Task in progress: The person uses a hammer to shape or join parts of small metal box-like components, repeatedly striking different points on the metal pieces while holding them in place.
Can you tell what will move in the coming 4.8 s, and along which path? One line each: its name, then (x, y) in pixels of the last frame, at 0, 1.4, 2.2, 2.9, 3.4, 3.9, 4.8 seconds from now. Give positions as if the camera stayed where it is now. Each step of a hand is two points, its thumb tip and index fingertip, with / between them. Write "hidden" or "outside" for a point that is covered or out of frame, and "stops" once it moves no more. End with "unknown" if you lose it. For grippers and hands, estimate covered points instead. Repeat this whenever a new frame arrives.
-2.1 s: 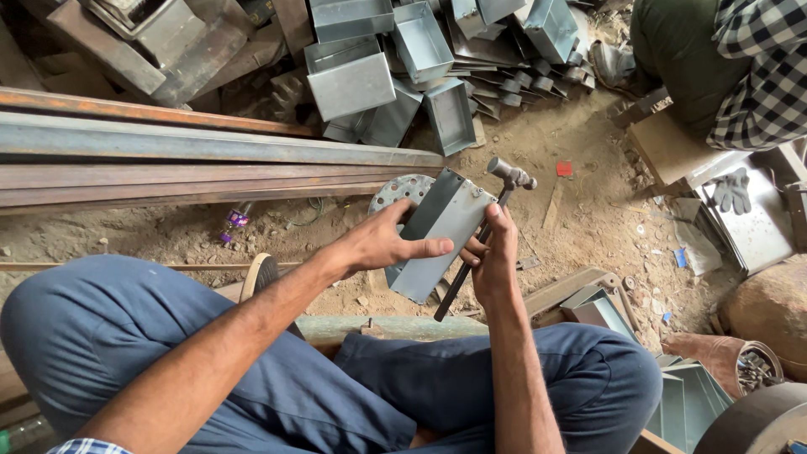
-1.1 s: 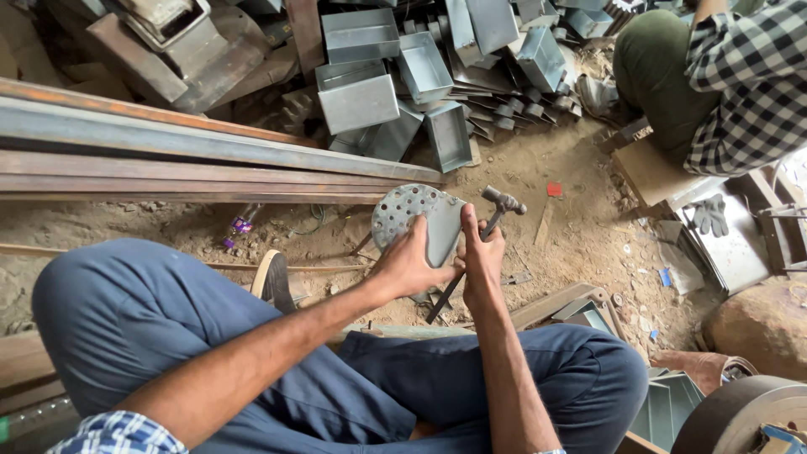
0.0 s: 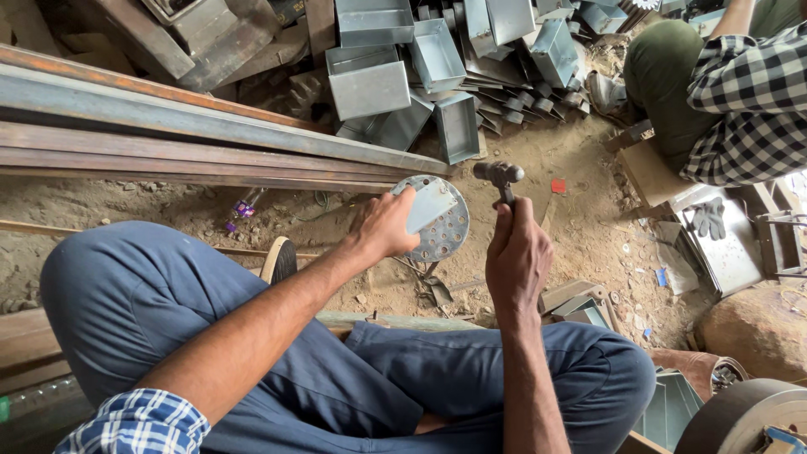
small open sheet-metal box: (426, 208) (428, 209) (420, 209) (447, 181) (458, 217) (432, 207) (417, 213)
ball-peen hammer: (507, 199) (501, 206) (528, 239) (486, 251) (511, 237) (495, 210) (491, 226)
left hand: (405, 230)/(401, 210) (407, 237)/(403, 214) (430, 201)/(428, 195) (451, 183)/(446, 171) (445, 231)/(465, 178) (433, 235)/(419, 192) (434, 230)/(420, 207)
right hand: (507, 204)/(504, 214) (505, 208)/(508, 203) (537, 224)/(519, 235) (483, 220)/(480, 231) (480, 214)/(503, 217) (501, 214)/(490, 222) (491, 231)/(497, 238)

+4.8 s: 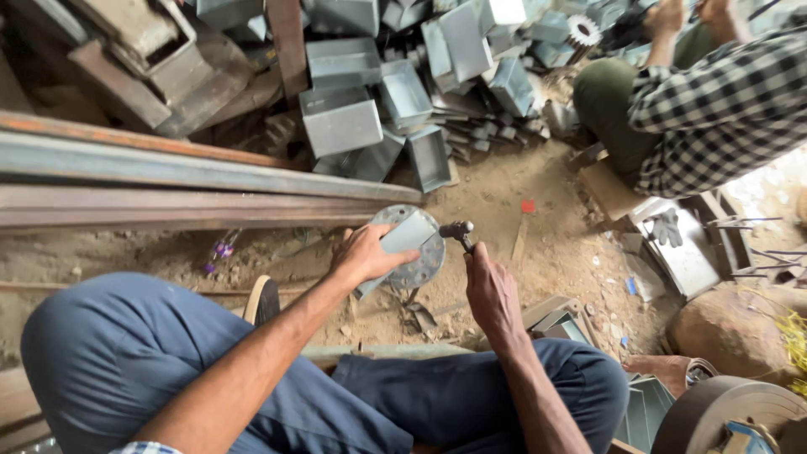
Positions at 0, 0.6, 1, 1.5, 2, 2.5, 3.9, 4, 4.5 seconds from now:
small open sheet-metal box: (400, 243) (409, 260) (424, 211) (424, 217) (427, 258) (439, 211) (427, 220) stops
ball-peen hammer: (470, 252) (478, 266) (487, 267) (488, 266) (505, 253) (494, 256) (470, 268) (463, 271) (460, 271)
left hand: (417, 258)/(403, 237) (428, 264)/(395, 221) (389, 185)/(444, 197) (379, 196)/(455, 199) (419, 222)/(438, 253) (447, 261)/(406, 146) (416, 231)/(452, 190) (410, 220)/(453, 183) (416, 217)/(456, 187)
right hand: (471, 256)/(477, 262) (488, 248)/(476, 257) (498, 247)/(483, 255) (497, 244)/(481, 253) (502, 232)/(493, 242) (471, 245)/(478, 236) (455, 258)/(452, 234) (446, 260)/(442, 239) (448, 263)/(445, 243)

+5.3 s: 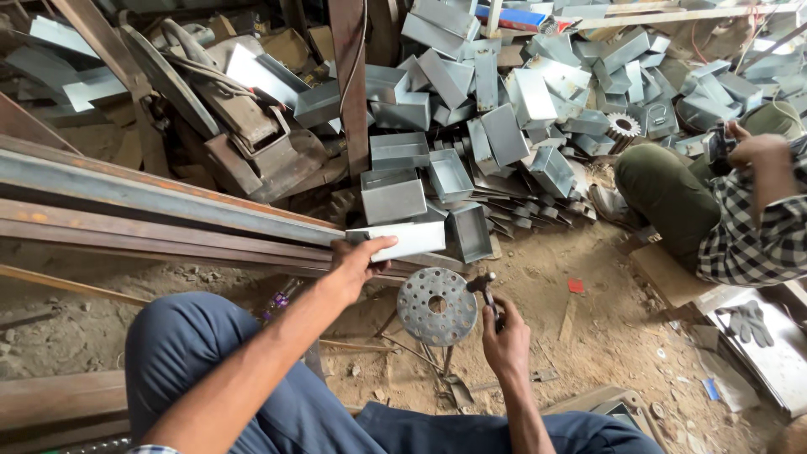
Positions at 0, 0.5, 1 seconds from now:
ball-peen hammer: (494, 315) (457, 323) (463, 326)
left hand: (395, 240)/(374, 243) (393, 232)/(357, 239) (398, 236)/(359, 245)
right hand: (489, 310)/(496, 299) (454, 323)/(467, 320) (451, 327)/(480, 323)

